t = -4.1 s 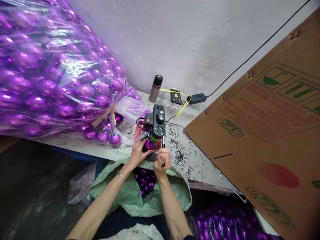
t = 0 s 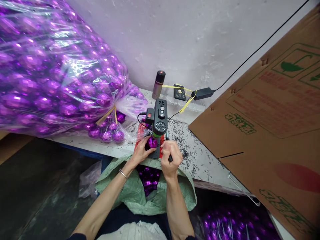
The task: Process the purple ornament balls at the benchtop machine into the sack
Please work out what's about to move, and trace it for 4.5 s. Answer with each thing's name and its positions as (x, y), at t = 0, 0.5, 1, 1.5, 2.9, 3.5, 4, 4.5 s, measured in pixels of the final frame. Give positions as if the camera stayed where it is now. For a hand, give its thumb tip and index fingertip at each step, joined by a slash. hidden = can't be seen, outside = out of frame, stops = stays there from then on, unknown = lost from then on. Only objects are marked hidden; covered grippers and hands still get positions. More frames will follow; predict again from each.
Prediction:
black press lever handle: (170, 153) (165, 157) (165, 157) (165, 158) (167, 155) stops
purple ornament ball: (152, 143) (151, 141) (150, 140) (149, 141) (120, 165) stops
purple ornament ball: hidden hidden hidden hidden hidden (133, 138) (149, 143) (152, 141)
right hand: (166, 145)/(160, 152) (164, 152)/(157, 156) (163, 154)/(158, 158) (164, 155)/(157, 158) (166, 149)/(159, 157) (167, 147)/(160, 154) (167, 146)/(161, 154) (166, 149)/(160, 155)

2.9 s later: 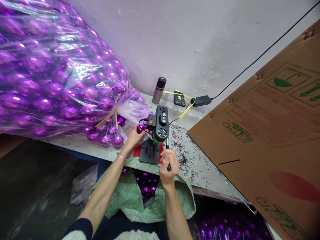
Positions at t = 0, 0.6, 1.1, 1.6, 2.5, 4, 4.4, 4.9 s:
purple ornament ball: hidden (135, 143) (150, 148) (153, 146) (152, 146) (130, 198) hidden hidden
purple ornament ball: hidden hidden hidden hidden hidden (120, 121) (131, 139) (149, 146)

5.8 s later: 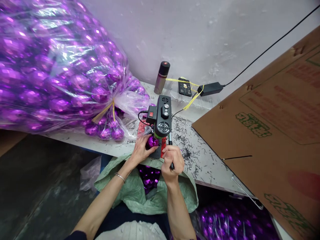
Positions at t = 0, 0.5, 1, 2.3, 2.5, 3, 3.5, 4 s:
purple ornament ball: (153, 141) (152, 142) (153, 142) (151, 152) (150, 169) (123, 182) stops
purple ornament ball: hidden hidden hidden hidden hidden hidden (139, 126) (142, 138)
left hand: (156, 146)/(152, 135) (157, 146)/(152, 136) (157, 146)/(152, 136) (155, 160)/(153, 145) (147, 160)/(147, 146) unknown
right hand: (169, 152)/(162, 159) (166, 155)/(159, 160) (166, 158)/(159, 161) (172, 148)/(164, 157) (170, 152)/(163, 160) (168, 153)/(161, 160) (168, 152)/(161, 160) (172, 146)/(165, 157)

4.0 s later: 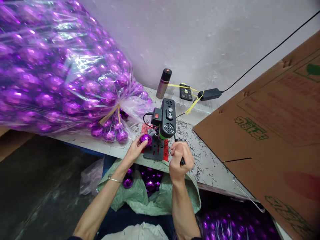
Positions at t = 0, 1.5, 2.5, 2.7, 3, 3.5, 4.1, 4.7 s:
black press lever handle: (181, 157) (177, 159) (172, 161) (172, 162) (172, 162) (179, 160) (176, 160) (175, 160)
purple ornament ball: (146, 140) (157, 143) (157, 143) (157, 143) (157, 144) (156, 144) (148, 200) hidden
left hand: (148, 140)/(145, 134) (158, 149)/(156, 139) (159, 149)/(155, 139) (158, 149)/(156, 138) (159, 150)/(156, 138) (159, 149)/(155, 138) (120, 142)/(106, 132) (115, 120)/(100, 117)
right hand: (177, 147)/(171, 157) (174, 151)/(168, 158) (170, 158)/(164, 161) (171, 158)/(164, 162) (171, 158)/(164, 162) (177, 151)/(169, 159) (174, 151)/(167, 160) (174, 153)/(166, 160)

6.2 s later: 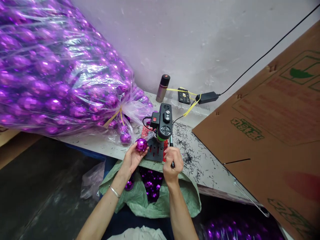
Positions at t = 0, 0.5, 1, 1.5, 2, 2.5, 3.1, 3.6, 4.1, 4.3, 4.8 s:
black press lever handle: (172, 159) (179, 154) (176, 154) (175, 153) (175, 153) (175, 153) (175, 153) (175, 154) (176, 156) (173, 160) (170, 162)
purple ornament ball: (142, 145) (153, 141) (158, 143) (146, 147) (143, 157) (153, 144) (157, 145) stops
left hand: (138, 143)/(142, 141) (147, 144)/(144, 140) (142, 147)/(143, 142) (150, 146)/(144, 139) (137, 155)/(138, 149) (154, 147)/(148, 139) (158, 151)/(153, 140) (159, 152)/(156, 140) stops
right hand: (170, 152)/(163, 160) (174, 145)/(168, 154) (168, 148)/(172, 145) (170, 154)/(168, 153) (145, 165)/(142, 161) (150, 172)/(145, 172) (173, 165)/(168, 162) (168, 157)/(175, 147) (170, 153)/(167, 150) (169, 153)/(164, 158) (168, 157)/(163, 161)

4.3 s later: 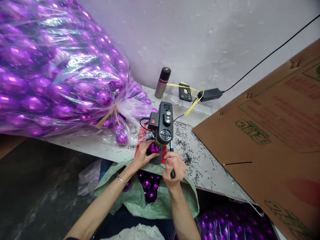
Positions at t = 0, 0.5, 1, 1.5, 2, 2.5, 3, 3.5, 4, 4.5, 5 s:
black press lever handle: (173, 167) (170, 168) (169, 167) (175, 165) (174, 166) (173, 166) (172, 166) (172, 166) (172, 166) (173, 166) (179, 164)
purple ornament ball: (155, 148) (154, 149) (155, 148) (155, 146) (152, 187) hidden hidden hidden hidden hidden hidden
purple ornament ball: hidden hidden hidden hidden hidden (145, 108) (146, 120) (143, 124) (139, 129) (132, 130) (150, 144)
left hand: (158, 153)/(156, 141) (158, 153)/(156, 141) (158, 152)/(156, 141) (158, 151)/(156, 140) (155, 179)/(154, 161) (140, 112)/(145, 108) (143, 119)/(144, 121) unknown
right hand: (169, 160)/(163, 164) (168, 164)/(162, 167) (168, 163)/(162, 166) (173, 156)/(165, 165) (172, 157)/(164, 165) (171, 158)/(164, 166) (170, 158)/(163, 166) (169, 158)/(162, 166) (170, 158)/(163, 166) (171, 158)/(163, 166) (175, 152)/(168, 162)

